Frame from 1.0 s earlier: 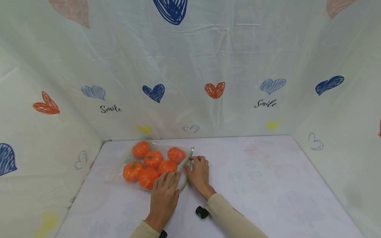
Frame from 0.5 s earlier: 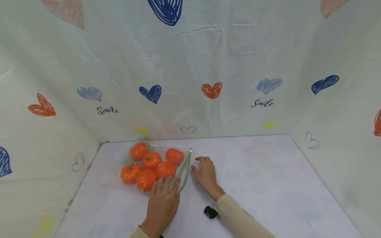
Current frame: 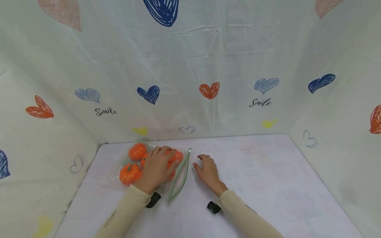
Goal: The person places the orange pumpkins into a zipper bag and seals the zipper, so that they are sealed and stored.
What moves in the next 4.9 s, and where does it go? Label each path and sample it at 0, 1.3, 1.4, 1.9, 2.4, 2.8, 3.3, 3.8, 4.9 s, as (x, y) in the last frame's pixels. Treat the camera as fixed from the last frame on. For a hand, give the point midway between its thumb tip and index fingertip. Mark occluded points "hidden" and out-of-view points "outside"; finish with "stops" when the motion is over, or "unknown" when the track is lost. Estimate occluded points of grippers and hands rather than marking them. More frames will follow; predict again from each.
left hand: (174, 160) (183, 149) (184, 150) (185, 152) (184, 152) (184, 152) (184, 152) (184, 151) (181, 146)
right hand: (194, 162) (192, 158) (191, 158) (191, 157) (191, 157) (189, 156) (187, 155) (186, 154) (184, 158)

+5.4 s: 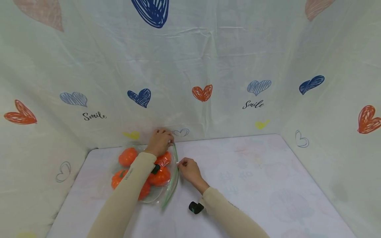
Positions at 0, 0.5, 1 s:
left hand: (170, 145) (165, 141) (162, 139)
right hand: (176, 168) (175, 176) (176, 185)

